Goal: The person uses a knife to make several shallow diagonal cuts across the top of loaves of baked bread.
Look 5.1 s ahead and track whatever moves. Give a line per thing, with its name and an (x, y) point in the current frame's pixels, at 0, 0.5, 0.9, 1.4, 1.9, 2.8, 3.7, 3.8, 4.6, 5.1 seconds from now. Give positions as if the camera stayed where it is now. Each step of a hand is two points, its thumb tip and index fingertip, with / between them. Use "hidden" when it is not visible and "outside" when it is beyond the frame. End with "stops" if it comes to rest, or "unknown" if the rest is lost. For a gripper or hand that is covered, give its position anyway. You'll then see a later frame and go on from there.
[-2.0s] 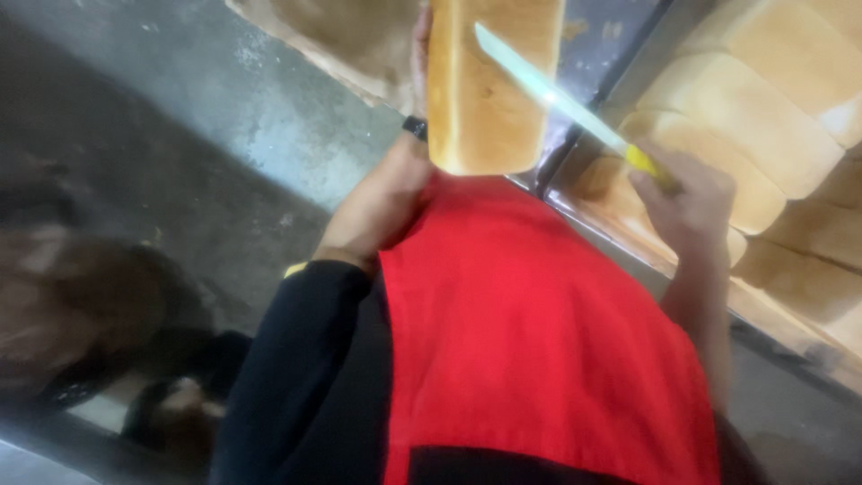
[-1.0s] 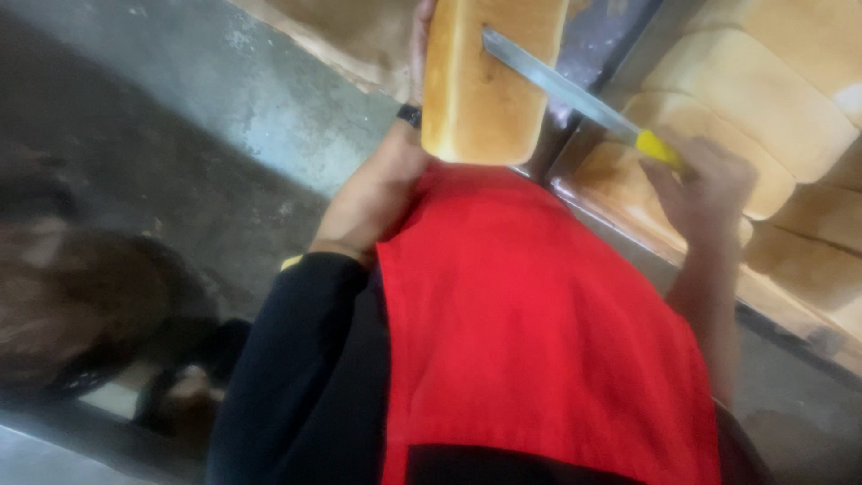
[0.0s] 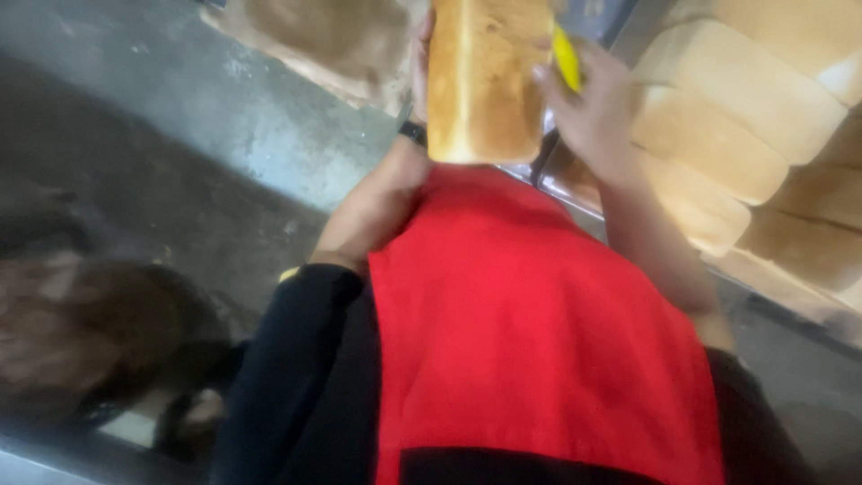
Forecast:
long knife with yellow-green handle: (556, 30) (510, 10) outside (593, 123) (603, 128) (580, 106) (575, 111) (581, 123) (596, 72) (488, 32)
golden-brown bread loaf: (488, 67) (484, 73) (453, 70) (458, 70) (465, 72) (463, 65) (467, 63) (466, 63) (476, 64) (483, 65)
left hand: (430, 13)/(478, 3) (430, 27)/(477, 18) (422, 25)/(470, 10) (398, 24)/(442, 3) (394, 27)/(435, 5) (395, 30)/(435, 8) (393, 30)/(435, 7) (392, 30)/(434, 7) (403, 29)/(447, 8) (424, 28)/(471, 16)
right hand: (541, 75)/(550, 45) (498, 47)/(505, 33) (639, 20)/outside (659, 155)/(664, 127) (657, 155)/(668, 130) (620, 148)/(630, 127) (611, 153)/(620, 132) (622, 156)/(629, 131) (587, 116)/(595, 93) (500, 66)/(515, 51)

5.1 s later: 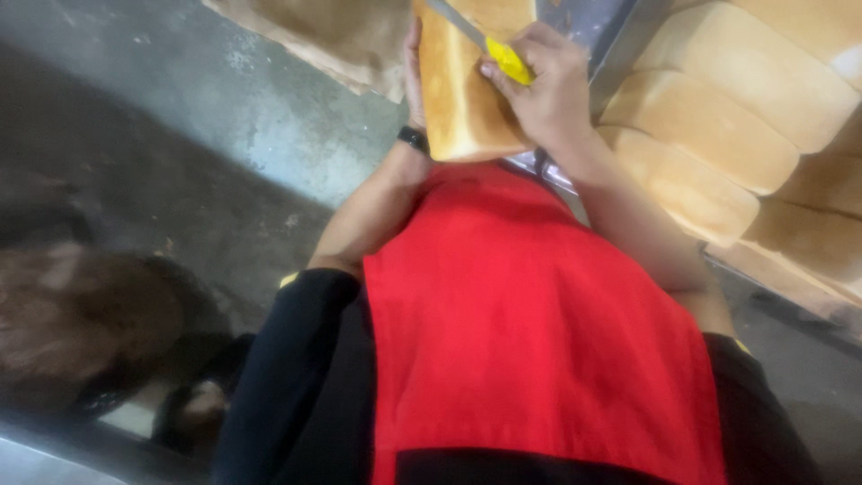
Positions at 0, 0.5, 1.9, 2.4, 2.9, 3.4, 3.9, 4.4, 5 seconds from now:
long knife with yellow-green handle: (474, 34) (643, 4) (599, 11) (589, 32) (634, 99) (616, 19) hidden hidden outside
golden-brown bread loaf: (474, 65) (463, 72) (479, 53) (469, 56) (472, 50) (543, 42) (548, 63) (504, 58) (591, 79)
left hand: (413, 27)/(462, 15) (406, 32)/(462, 10) (427, 72)/(479, 19) (422, 74)/(470, 30) (430, 60)/(456, 10) (530, 53)/outside (482, 30)/(519, 25) (440, 43)/(448, 49) (543, 81)/(565, 76)
right hand: (486, 68)/(502, 52) (591, 4)/(591, 25) (597, 57)/(590, 52) (603, 83)/(618, 67) (625, 128)/(618, 125) (571, 72)/(576, 39) (587, 46)/(558, 39) (534, 98)/(541, 80) outside

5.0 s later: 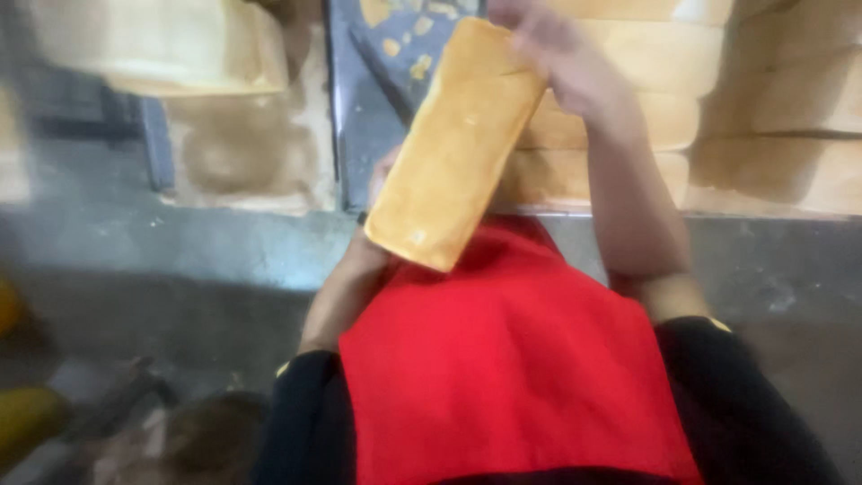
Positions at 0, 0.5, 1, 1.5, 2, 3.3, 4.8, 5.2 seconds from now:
long knife with yellow-green handle: (395, 97) (395, 97) (395, 97) (395, 97) (395, 97) (395, 97) (395, 97) (471, 19)
golden-brown bread loaf: (458, 143) outside outside outside outside outside hidden hidden
pale golden bread loaf: (168, 47) (168, 47) (168, 47) (168, 47) (168, 47) (168, 47) outside (372, 19)
left hand: (418, 166)/(436, 151) (447, 44)/outside outside outside outside outside (336, 44)/(350, 32) (371, 77)/(354, 28)
right hand: (518, 39)/(500, 19) outside outside outside outside unknown

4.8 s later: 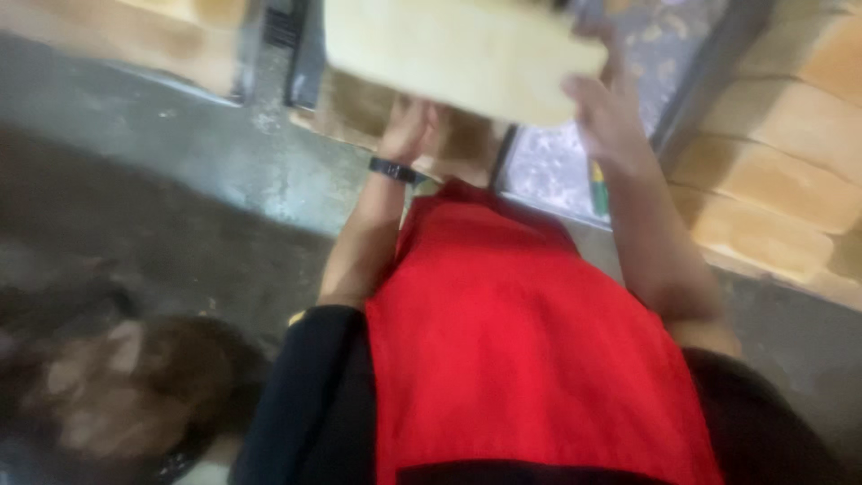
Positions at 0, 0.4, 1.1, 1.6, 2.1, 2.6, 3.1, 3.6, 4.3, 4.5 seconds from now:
long knife with yellow-green handle: (593, 159) (562, 121) (520, 170) (516, 182) (589, 143) (592, 214) (687, 206) (577, 194) (642, 170) (546, 176)
pale golden bread loaf: (461, 54) (487, 111) (527, 163) (520, 167) (510, 166) (535, 187) (539, 190) (537, 178) (550, 187) (518, 160)
left hand: (426, 85)/(443, 73) (452, 148)/(453, 83) (503, 188)/(494, 92) (495, 187)/(486, 92) (497, 182)/(481, 93) (533, 194)/(522, 112) (531, 198)/(521, 121) (516, 195)/(499, 116) (522, 199)/(514, 120) (483, 181)/(482, 95)
right hand: (558, 89)/(572, 47) (559, 164)/(576, 142) (577, 207)/(575, 181) (559, 209)/(558, 195) (627, 201)/(626, 194) (624, 239)/(625, 223) (705, 248)/(733, 237) (609, 221)/(608, 207) (645, 203)/(647, 192) (587, 220)/(588, 203)

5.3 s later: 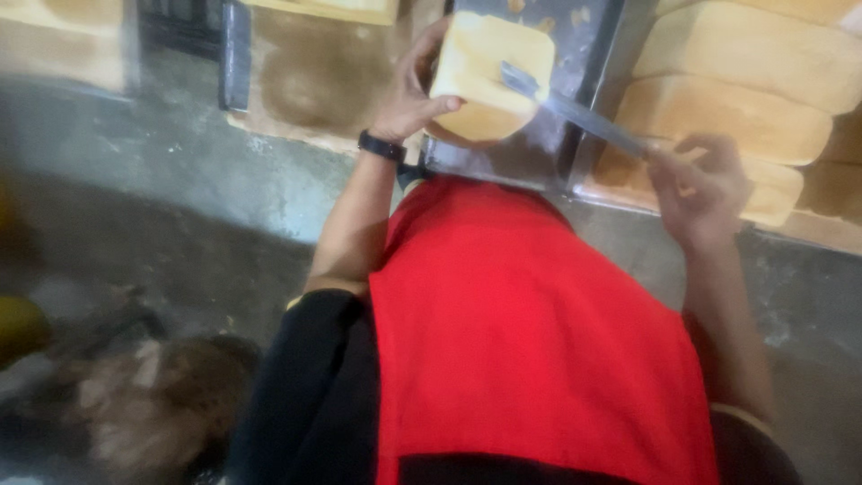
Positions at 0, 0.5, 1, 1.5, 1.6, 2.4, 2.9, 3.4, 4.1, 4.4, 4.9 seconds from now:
long knife with yellow-green handle: (613, 135) (649, 81) (582, 175) (605, 40) (601, 63) (527, 136) (533, 137) (615, 124) (542, 144) (587, 142) (624, 149)
pale golden bread loaf: (490, 78) (475, 75) (533, 70) (528, 98) (529, 95) (530, 90) (541, 94) (528, 93) (492, 99) (479, 91) (482, 92)
left hand: (462, 105)/(454, 18) (450, 88)/(438, 11) (449, 106)/(403, 0) (508, 150)/(490, 51) (511, 147)/(493, 47) (514, 142)/(498, 46) (525, 145)/(504, 49) (511, 142)/(495, 48) (466, 142)/(461, 48) (457, 132)/(448, 37) (459, 128)/(449, 37)
right hand: (651, 156)/(652, 141) (675, 133)/(681, 122) (608, 103)/(593, 77) (614, 80)/(616, 60) (627, 93)/(632, 72) (579, 160)/(591, 149) (590, 168)/(600, 162) (659, 158)/(664, 161) (582, 170)/(593, 163) (619, 165)/(636, 168) (660, 173)/(673, 177)

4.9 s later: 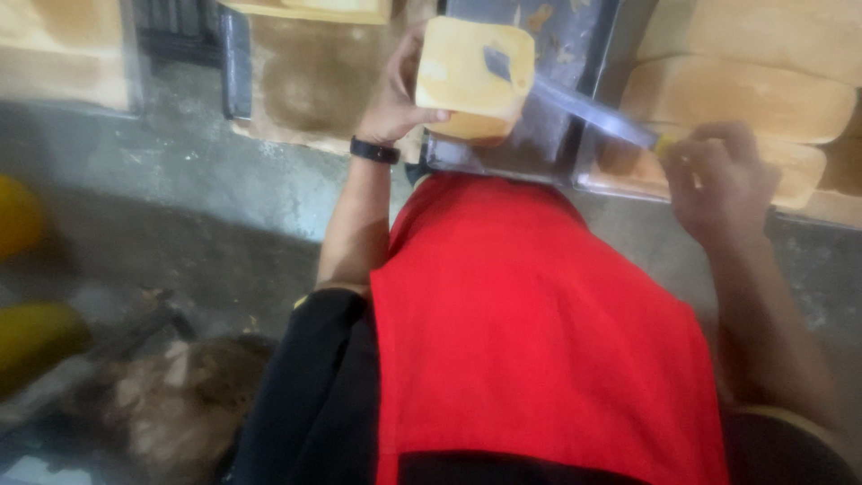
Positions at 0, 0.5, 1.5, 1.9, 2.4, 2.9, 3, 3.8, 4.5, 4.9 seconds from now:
long knife with yellow-green handle: (617, 127) (563, 89) (583, 99) (577, 87) (566, 67) (546, 85) (529, 92) (695, 114) stops
pale golden bread loaf: (473, 78) (462, 73) (488, 83) (464, 55) (520, 76) (470, 69) (474, 70) (610, 58) (650, 36) (701, 74)
left hand: (450, 116)/(437, 24) (443, 112)/(427, 21) (459, 121)/(453, 31) (430, 60)/outside (439, 28)/(484, 8) (410, 37)/(459, 21) (425, 37)/(463, 24) (498, 68)/(504, 17) (522, 122)/(515, 29) (594, 96)/(598, 18)
right hand: (665, 151)/(679, 154) (609, 119)/(619, 115) (630, 135)/(636, 134) (617, 106)/(629, 81) (569, 77)/(556, 62) (569, 105)/(577, 86) (562, 112)/(572, 90) (607, 23)/(568, 7) (763, 31)/(786, 2) (753, 125)/(790, 121)

